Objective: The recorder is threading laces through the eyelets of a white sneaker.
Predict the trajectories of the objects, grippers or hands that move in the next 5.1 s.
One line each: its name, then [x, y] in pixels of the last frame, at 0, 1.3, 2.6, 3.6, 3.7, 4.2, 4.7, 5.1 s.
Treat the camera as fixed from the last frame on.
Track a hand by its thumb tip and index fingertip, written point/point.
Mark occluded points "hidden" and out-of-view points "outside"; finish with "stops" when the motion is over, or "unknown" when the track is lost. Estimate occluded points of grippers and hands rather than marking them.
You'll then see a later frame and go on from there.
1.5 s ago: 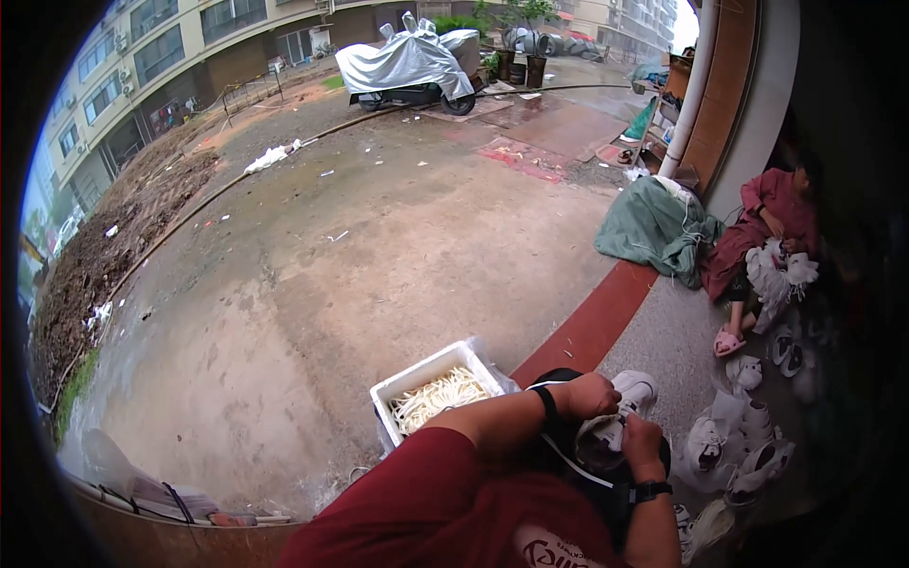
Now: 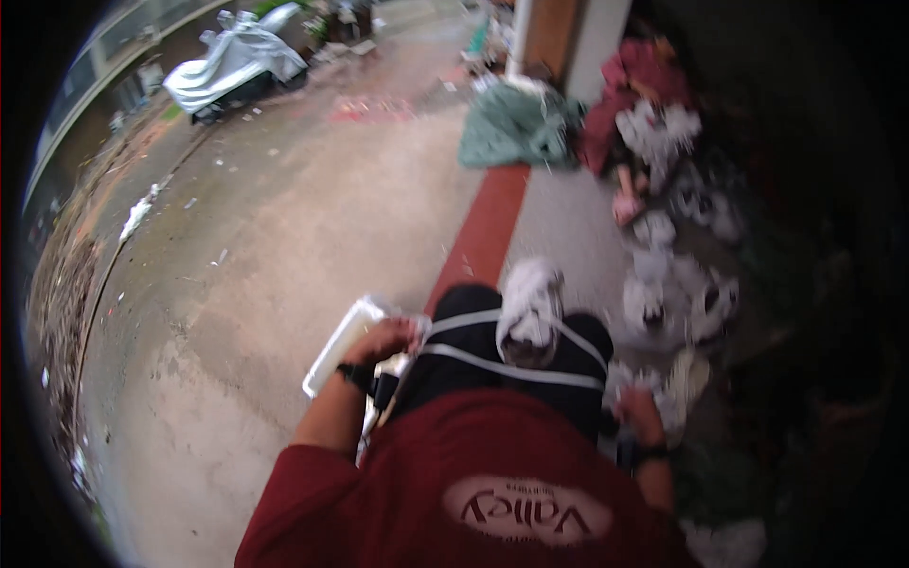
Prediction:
white shoelace: [528, 310] [536, 302] [533, 300] [543, 308] [556, 312] [563, 309] [533, 313] [532, 314]
left hand: [421, 333]/[416, 342] [511, 306]/[506, 313] [519, 306]/[512, 307] [510, 313]/[508, 313] [528, 322]/[526, 321] [545, 322]/[541, 322] [365, 336]/[362, 335] [397, 333]/[401, 330]
right hand: [619, 403]/[620, 407] [549, 316]/[558, 318] [531, 325]/[527, 310] [588, 316]/[586, 319] [613, 320]/[613, 323] [597, 321]/[594, 322] [660, 390]/[659, 391] [622, 396]/[625, 393]

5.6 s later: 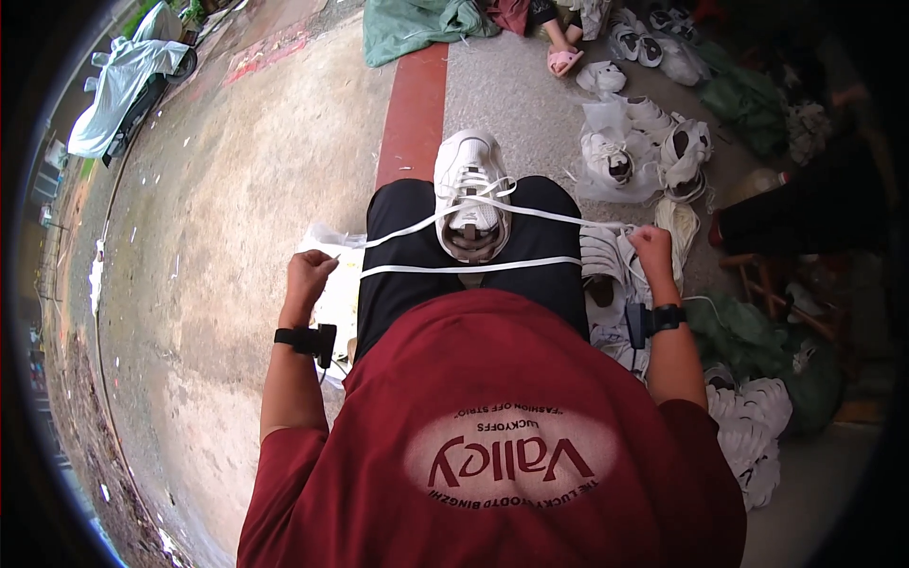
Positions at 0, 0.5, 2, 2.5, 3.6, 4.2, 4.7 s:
white sneaker: [472, 196] [469, 187] [471, 194] [470, 186] [478, 185] [478, 174] [481, 189]
left hand: [335, 259]/[331, 266] [477, 212]/[486, 210] [436, 238]/[430, 247] [441, 214]/[433, 218] [446, 193]/[444, 192] [456, 199]/[451, 201] [450, 206]/[434, 179]
right hand: [629, 237]/[633, 241] [506, 199]/[510, 206] [503, 213]/[512, 215] [471, 215]/[466, 219] [471, 220]/[458, 205] [465, 203]/[468, 205] [493, 244]/[496, 242]

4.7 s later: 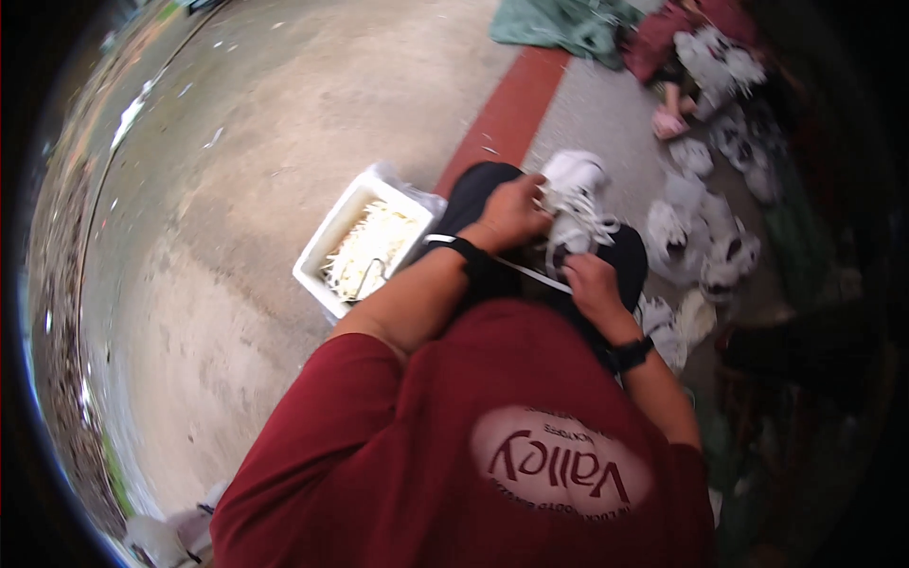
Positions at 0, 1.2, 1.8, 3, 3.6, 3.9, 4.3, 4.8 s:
white sneaker: [572, 210] [677, 224] [564, 234] hidden hidden hidden hidden hidden
white sneaker: hidden [577, 196] [564, 172] [569, 214] [565, 206] stops
white shoelace: [533, 274] [533, 274] [533, 274] [539, 297] [488, 202] [507, 216] [506, 215] [505, 198]
left hand: [545, 214]/[540, 180] [549, 226]/[554, 209] [532, 215]/[538, 193] [571, 224]/[571, 216] [403, 181]/[402, 188] [498, 231]/[497, 233] [456, 183]/[454, 188] [592, 229]/[588, 217]
right hand: [568, 268]/[570, 268] [678, 252]/[691, 234] [581, 245]/[581, 242] [570, 306]/[577, 297] [606, 247]/[603, 249] [530, 237]/[536, 221] [571, 247]/[563, 253] [574, 226]/[574, 230]

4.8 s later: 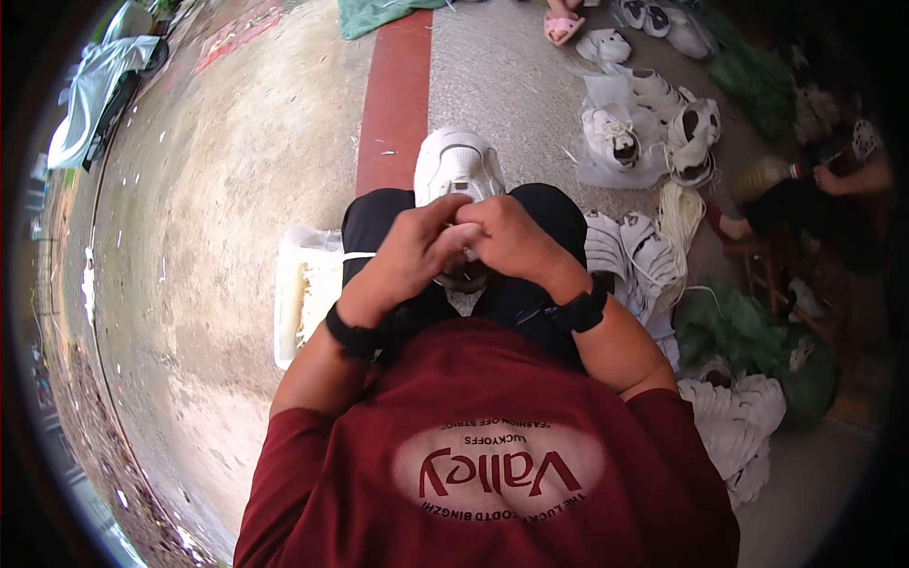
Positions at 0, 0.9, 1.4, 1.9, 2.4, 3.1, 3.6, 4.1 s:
white sneaker: [459, 192] [458, 213] [463, 209] [457, 207] stops
white shoelace: [361, 256] [445, 183] [460, 179] [454, 180] [470, 182] [482, 186] [482, 204] [445, 191]
left hand: [474, 231]/[474, 209] [438, 190]/[437, 186] [453, 182]/[447, 180] [448, 182]/[442, 184] [449, 180]/[443, 181] [302, 234]/[304, 238] [249, 291]/[250, 292] [231, 337]/[230, 346]
right hand: [457, 234]/[463, 234] [465, 185]/[470, 181] [467, 185]/[475, 175] [463, 183]/[463, 180] [492, 177]/[498, 179] [574, 197]/[574, 192] [764, 318]/[764, 318] [669, 267]/[674, 272]

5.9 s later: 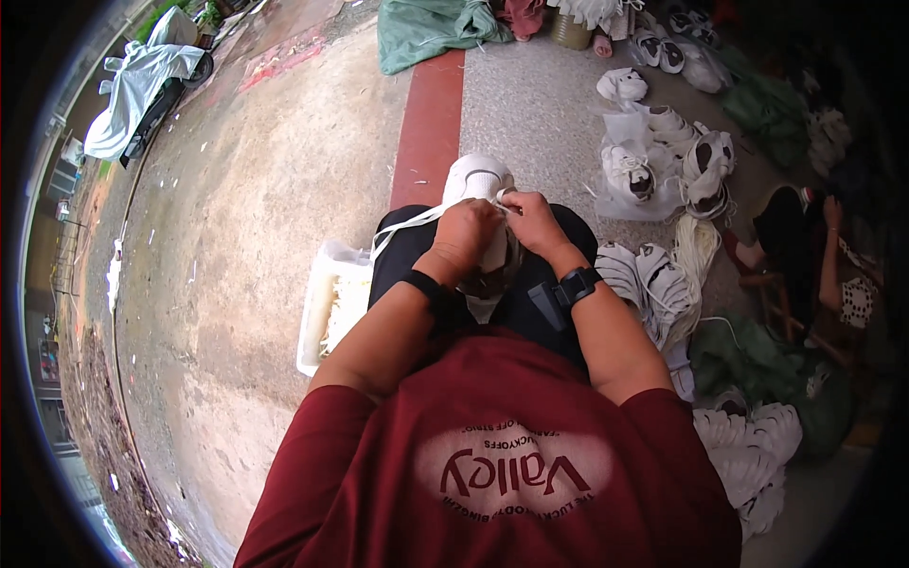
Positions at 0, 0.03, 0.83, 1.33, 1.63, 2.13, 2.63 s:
white sneaker: [480, 220] [480, 220] [482, 226] [480, 225] [484, 223] [500, 218] [490, 209]
white shoelace: [462, 206] [461, 206] [439, 215] [462, 209] [467, 203] [429, 202] [426, 199]
left hand: [494, 220]/[491, 220] [493, 218]/[490, 219] [379, 235]/[387, 231] [463, 197]/[459, 202] [469, 195]/[464, 194] [480, 201]/[471, 197] [487, 211]/[481, 210]
right hand: [510, 209]/[504, 207] [509, 209]/[503, 207] [480, 215]/[484, 215] [481, 231]/[479, 209] [485, 231]/[482, 203] [499, 219]/[496, 206] [492, 205]/[491, 199]

